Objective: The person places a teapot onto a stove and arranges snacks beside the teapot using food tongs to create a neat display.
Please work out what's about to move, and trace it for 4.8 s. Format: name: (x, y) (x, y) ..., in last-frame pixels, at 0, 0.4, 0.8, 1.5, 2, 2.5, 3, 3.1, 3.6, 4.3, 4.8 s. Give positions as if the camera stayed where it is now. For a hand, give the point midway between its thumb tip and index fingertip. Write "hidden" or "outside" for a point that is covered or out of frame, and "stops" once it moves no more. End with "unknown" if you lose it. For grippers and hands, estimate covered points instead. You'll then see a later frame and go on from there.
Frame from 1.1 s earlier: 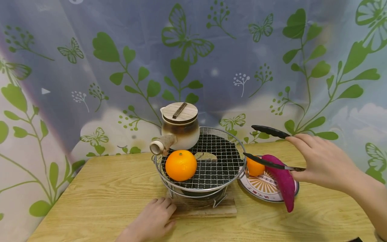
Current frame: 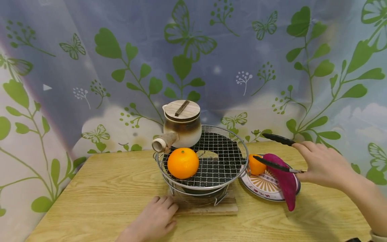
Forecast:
black-tipped metal tongs: (298, 171) (295, 175) (292, 180) (288, 184) (283, 185) (279, 185) (277, 185) (277, 185) (276, 185) (283, 183) (286, 181)
right hand: (288, 158) (286, 162) (284, 166) (278, 171) (275, 174) (273, 174) (272, 175) (272, 175) (273, 176) (277, 174) (279, 172)

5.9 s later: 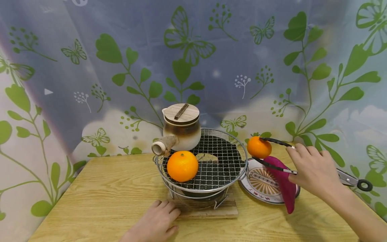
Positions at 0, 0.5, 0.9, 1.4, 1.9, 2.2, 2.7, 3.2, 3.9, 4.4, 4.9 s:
black-tipped metal tongs: (293, 172) (300, 170) (305, 167) (299, 174) (289, 183) (283, 186) (279, 187) (277, 188) (273, 187) (276, 187) (287, 183)
orange: (259, 147) (262, 142) (261, 137) (247, 143) (231, 157) (224, 163) (219, 168) (218, 169) stops
right hand: (285, 161) (290, 158) (294, 152) (284, 157) (272, 166) (267, 170) (264, 170) (261, 170) (257, 171) (260, 169) (270, 166)

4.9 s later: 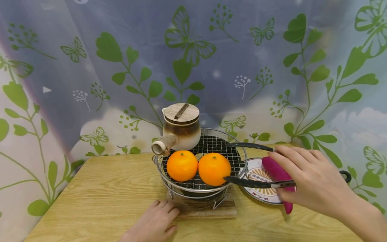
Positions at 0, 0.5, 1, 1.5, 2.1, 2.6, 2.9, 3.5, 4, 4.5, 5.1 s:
black-tipped metal tongs: (287, 184) (297, 177) (301, 172) (302, 177) (304, 186) (301, 190) (299, 189) (291, 184) (283, 181) stops
right hand: (270, 166) (281, 159) (291, 159) (294, 165) (298, 175) (296, 180) (295, 182) (290, 180) (282, 179) stops

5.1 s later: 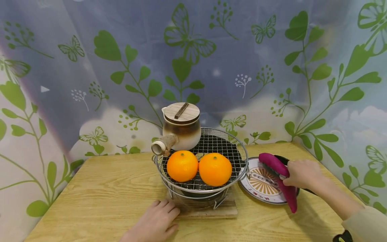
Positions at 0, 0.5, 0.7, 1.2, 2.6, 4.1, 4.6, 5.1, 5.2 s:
black-tipped metal tongs: (285, 179) (285, 174) (285, 172) (285, 165) (282, 146) (274, 131) (273, 129) (268, 127) (267, 127)
purple sweet potato: (282, 177) (281, 172) (280, 170) (280, 162) (269, 140) (253, 125) (250, 124) (245, 126) (244, 127)
right hand: (284, 177) (284, 172) (284, 170) (284, 162) (279, 141) (271, 126) (270, 123) (265, 122) (263, 122)

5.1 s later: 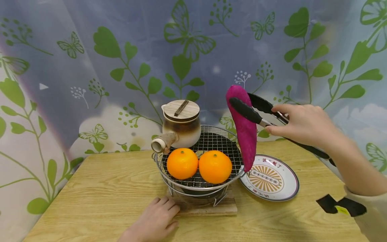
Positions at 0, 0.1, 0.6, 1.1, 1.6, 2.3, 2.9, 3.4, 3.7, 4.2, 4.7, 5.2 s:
black-tipped metal tongs: (268, 125) (267, 125) (253, 126) (244, 130) (239, 132) (234, 134) (230, 135) (229, 136) (230, 135) (236, 135) (242, 138) (249, 141)
purple sweet potato: (245, 124) (244, 124) (236, 128) (232, 131) (229, 134) (227, 137) (225, 138) stops
right hand: (265, 120) (263, 120) (251, 121) (243, 126) (239, 129) (235, 131) (232, 133) (231, 136) (232, 132) (236, 131) (242, 132) (249, 133)

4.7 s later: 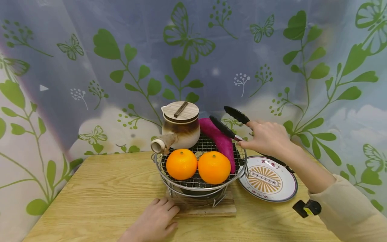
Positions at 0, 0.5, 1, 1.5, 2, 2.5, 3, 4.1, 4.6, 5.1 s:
black-tipped metal tongs: (241, 139) (248, 141) (262, 145) (278, 149) (289, 157) (297, 163) (302, 169) hidden (303, 178) hidden
right hand: (241, 133) (248, 134) (261, 137) (277, 142) (289, 152) (297, 159) (301, 167) unknown

